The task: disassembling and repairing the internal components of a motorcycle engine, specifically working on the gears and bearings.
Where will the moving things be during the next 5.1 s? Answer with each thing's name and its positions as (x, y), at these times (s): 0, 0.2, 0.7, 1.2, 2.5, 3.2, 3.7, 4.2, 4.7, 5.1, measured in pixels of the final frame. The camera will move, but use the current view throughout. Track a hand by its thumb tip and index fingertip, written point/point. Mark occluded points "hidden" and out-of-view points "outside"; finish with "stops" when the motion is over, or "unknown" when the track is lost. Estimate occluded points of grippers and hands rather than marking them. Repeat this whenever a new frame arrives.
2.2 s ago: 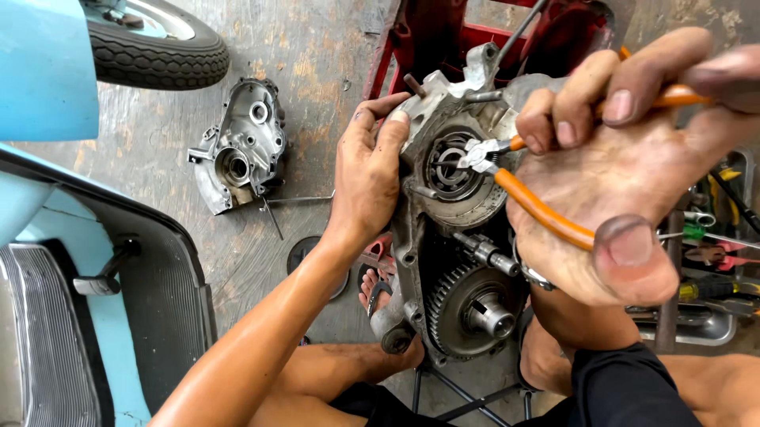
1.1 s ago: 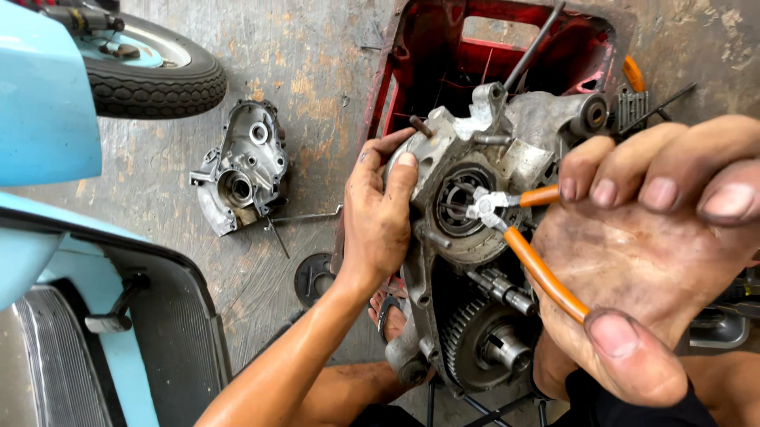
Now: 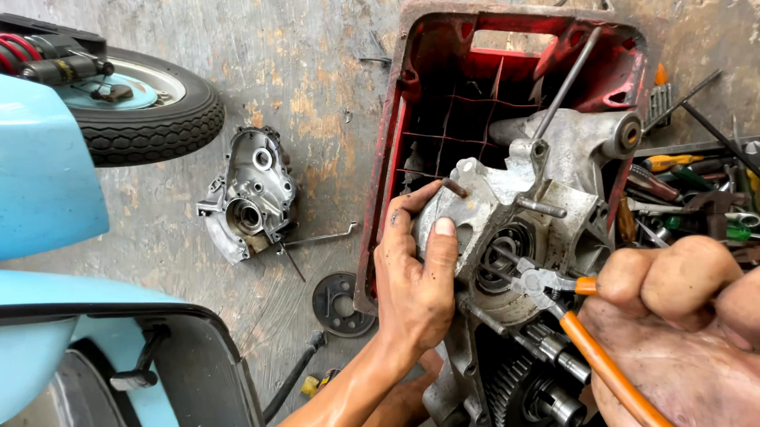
orange-handled circlip pliers: (562, 304) (558, 306) (555, 308) (554, 309) (547, 315) (541, 329) (546, 325) (569, 309) stops
engine crankcase half with gears and bearing: (513, 297) (512, 298) (510, 299) (509, 297) (502, 302) (501, 306) (502, 303) (512, 301) stops
right hand: (652, 338)/(734, 340) (690, 345)/(731, 344) (703, 363)/(735, 364) (612, 373)/(727, 365) (642, 421)/(714, 381) outside/(699, 418) outside outside outside outside

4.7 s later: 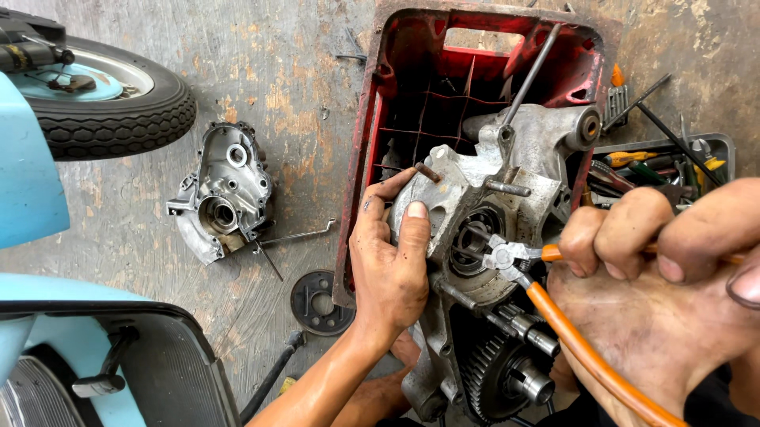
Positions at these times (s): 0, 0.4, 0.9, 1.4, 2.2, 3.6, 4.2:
orange-handled circlip pliers: (532, 273) (532, 273) (526, 278) (520, 264) (605, 268) (589, 273) (589, 291)
right hand: (738, 299)/(709, 316) (653, 389)/(721, 329) (627, 372)/(712, 337) (634, 351)/(701, 304) outside (677, 384)/outside (658, 383)/outside

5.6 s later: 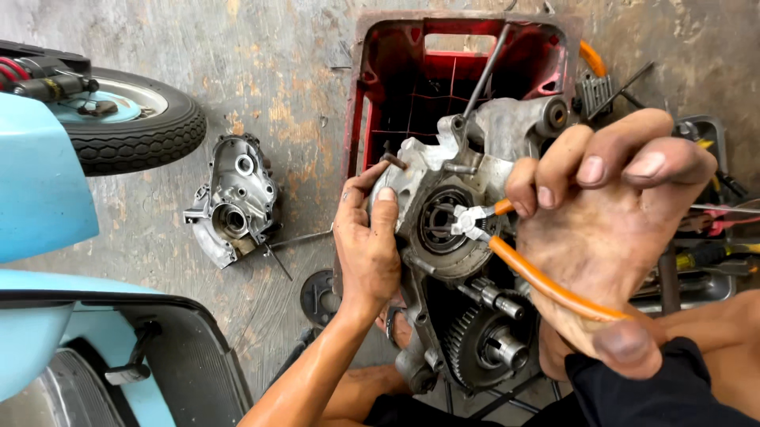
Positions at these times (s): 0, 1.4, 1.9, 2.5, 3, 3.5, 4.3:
orange-handled circlip pliers: (495, 231) (475, 220) (479, 223) (474, 225) (465, 233) (464, 239) hidden
right hand: (602, 317)/(632, 181) (566, 340)/(623, 227) (552, 331)/(625, 248) (546, 306)/(614, 255) (543, 303)/(604, 267) (543, 298)/(599, 263) unknown

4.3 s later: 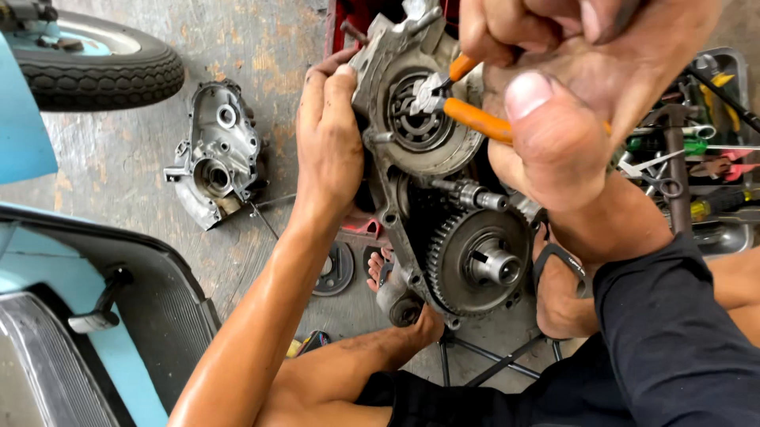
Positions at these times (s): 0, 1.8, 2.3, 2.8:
orange-handled circlip pliers: hidden (504, 96) (496, 82) (502, 86)

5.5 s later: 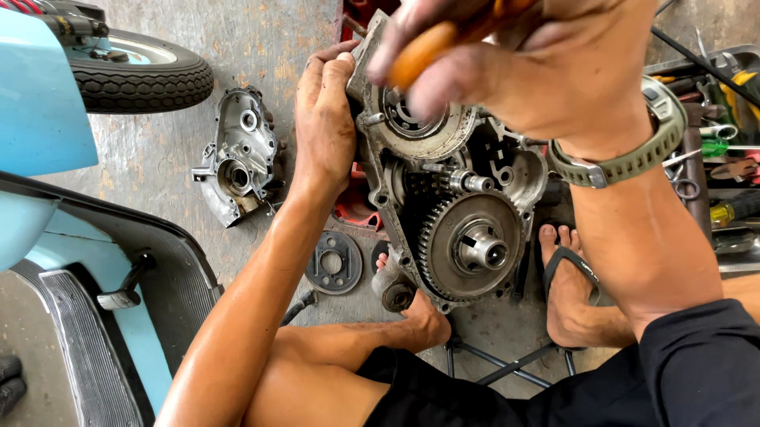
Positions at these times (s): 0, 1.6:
orange-handled circlip pliers: (427, 50) (401, 51)
engine crankcase half with gears and bearing: (437, 160) (440, 190)
left hand: (341, 61)/(360, 49) (411, 73)/(391, 56)
right hand: (407, 84)/(413, 54) (405, 85)/(423, 13)

